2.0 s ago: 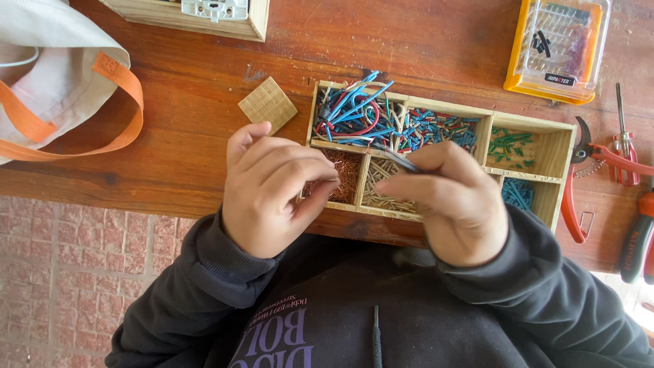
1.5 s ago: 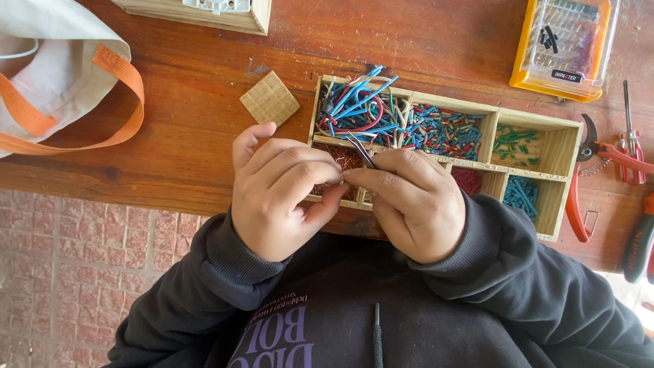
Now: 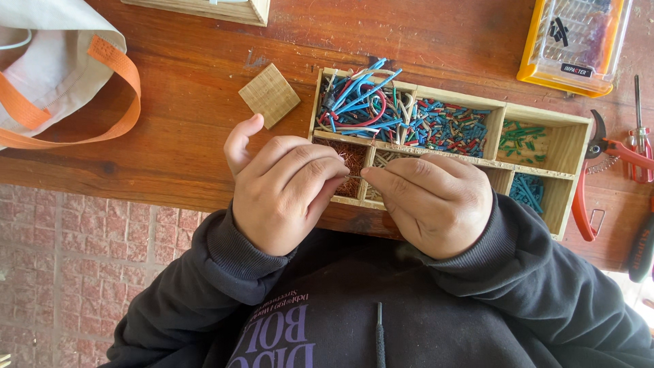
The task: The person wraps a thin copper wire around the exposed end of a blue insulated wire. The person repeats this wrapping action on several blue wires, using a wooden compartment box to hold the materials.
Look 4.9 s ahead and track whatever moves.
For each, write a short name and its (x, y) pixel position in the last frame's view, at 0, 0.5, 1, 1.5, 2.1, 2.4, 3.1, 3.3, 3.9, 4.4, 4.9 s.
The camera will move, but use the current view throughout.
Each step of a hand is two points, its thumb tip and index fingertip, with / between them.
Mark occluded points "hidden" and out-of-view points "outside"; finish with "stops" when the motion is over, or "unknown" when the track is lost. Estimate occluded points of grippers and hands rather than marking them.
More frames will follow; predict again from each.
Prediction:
short beige insulated wire piece: (355, 177) (352, 179) (348, 173) (353, 180) hidden hidden (353, 175) (355, 177) (348, 169) (344, 164) (339, 160)
left hand: (346, 162)/(341, 171) (339, 158)/(341, 171) (340, 158)/(341, 166) (340, 165)/(343, 173) (342, 166)/(347, 178) (333, 164)/(344, 169) (348, 166)/(346, 166) (340, 160)/(343, 174) (340, 153)/(343, 164) (348, 164)/(349, 182) (328, 159)/(338, 157)
right hand: (390, 178)/(366, 172) (387, 196)/(363, 179) (373, 183)/(355, 173) (384, 185)/(359, 175) (385, 192)/(356, 179) (364, 187)/(353, 172) (380, 178)/(364, 172) (379, 180)/(362, 174) (369, 178)/(356, 170) (387, 188)/(365, 177) (360, 185)/(353, 171)

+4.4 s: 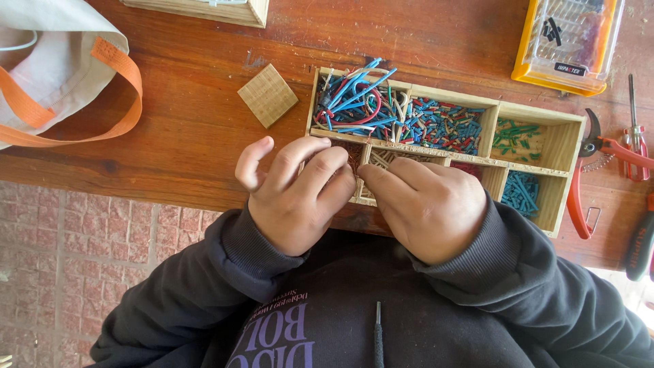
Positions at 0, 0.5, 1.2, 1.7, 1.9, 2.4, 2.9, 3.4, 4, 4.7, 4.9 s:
metal tweezers: hidden (356, 177) (344, 168) hidden hidden hidden (343, 161) hidden hidden hidden hidden
short beige insulated wire piece: (341, 161) (336, 156) (340, 163) (338, 164) (332, 159) (319, 149) (338, 153) stops
left hand: (344, 160)/(346, 178) (325, 156)/(335, 154) (333, 162)/(338, 156) (334, 161)/(334, 159) (317, 146)/(313, 149) (311, 146)/(317, 147) (334, 155)/(331, 156) (330, 151)/(327, 154) (331, 152)/(329, 154) (328, 152)/(329, 153) (326, 151)/(330, 152)
right hand: (383, 184)/(361, 173) (357, 181)/(350, 168) (350, 169)/(349, 168) (353, 174)/(346, 171) (354, 180)/(344, 179) (347, 172)/(343, 162) (345, 168)/(344, 162) (347, 170)/(347, 166) (349, 168)/(348, 170) (349, 170)/(347, 170) (351, 173)/(353, 177)

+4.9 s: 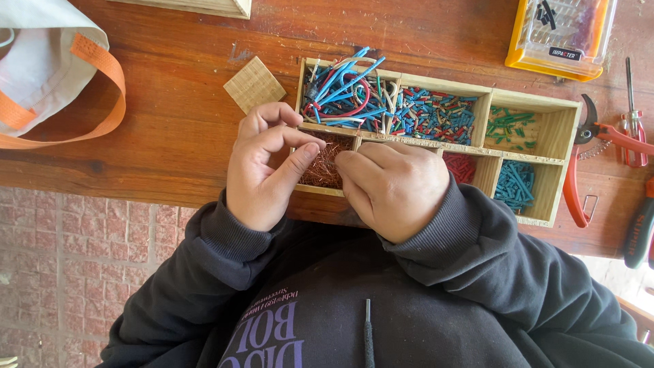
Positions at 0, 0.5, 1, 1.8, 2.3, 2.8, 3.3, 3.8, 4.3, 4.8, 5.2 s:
metal tweezers: hidden hidden hidden hidden (346, 165) (336, 163) (330, 170) (331, 166) (336, 162) (343, 173) (343, 172)
short beige insulated wire piece: (324, 146) (341, 166) (340, 173) (322, 157) (311, 148) (312, 154) (311, 158) (314, 157) (319, 160) (321, 167) (322, 167)
left hand: (316, 145)/(320, 146) (331, 159)/(313, 165) (336, 167)/(325, 167) (321, 147)/(330, 153) (307, 140)/(314, 149) (307, 143)/(310, 152) (306, 145)/(300, 166) (306, 147)/(299, 168) (315, 161)/(315, 162) stops
right hand: (343, 167)/(345, 171) (371, 165)/(352, 159) (370, 176)/(347, 167) (352, 176)/(340, 164) (350, 166)/(341, 156) (342, 166)/(332, 155) (340, 172)/(333, 160) (339, 166)/(335, 157) (346, 164)/(342, 155) (348, 173)/(340, 169) (349, 171)/(340, 167)

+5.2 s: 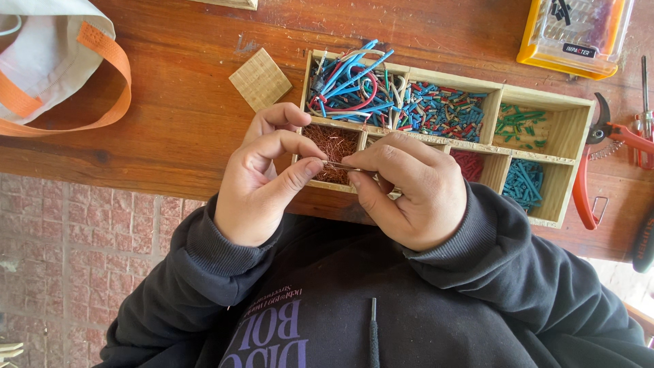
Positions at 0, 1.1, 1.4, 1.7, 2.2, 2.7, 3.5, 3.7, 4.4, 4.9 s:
left hand: (319, 161)/(320, 159) (330, 150)/(320, 159) (327, 149)/(315, 158) (329, 148)/(315, 156) (326, 146)/(314, 155) (329, 148)/(319, 156) (319, 149)/(314, 154) (325, 149)/(313, 157) (332, 151)/(316, 161) (329, 147)/(313, 159)
right hand: (355, 167)/(346, 163) (357, 166)/(355, 167) (359, 167)/(357, 168) (352, 161)/(354, 163) (355, 165)/(363, 176) (349, 162)/(354, 169) (356, 165)/(362, 174) (351, 163)/(355, 165) (350, 168)/(359, 179) (355, 168)/(361, 180)

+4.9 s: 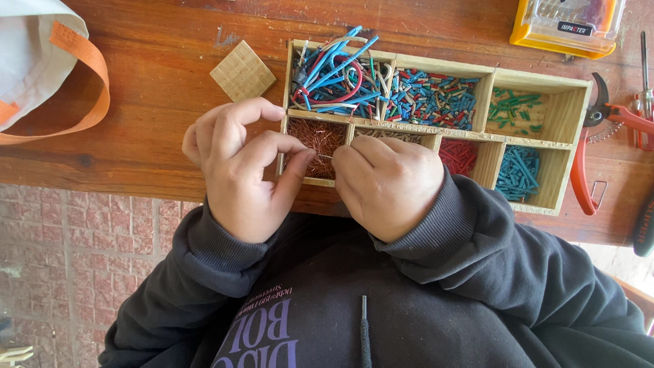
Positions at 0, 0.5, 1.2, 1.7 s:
metal tweezers: (328, 156) (328, 156) (417, 139) (477, 128)
left hand: (314, 142)/(298, 155) (305, 143)/(299, 152) (285, 137)/(294, 133) (243, 80)/(264, 81)
right hand: (342, 163)/(349, 175) (333, 157)/(337, 155) (408, 161)/(408, 161) (495, 138)/(482, 124)

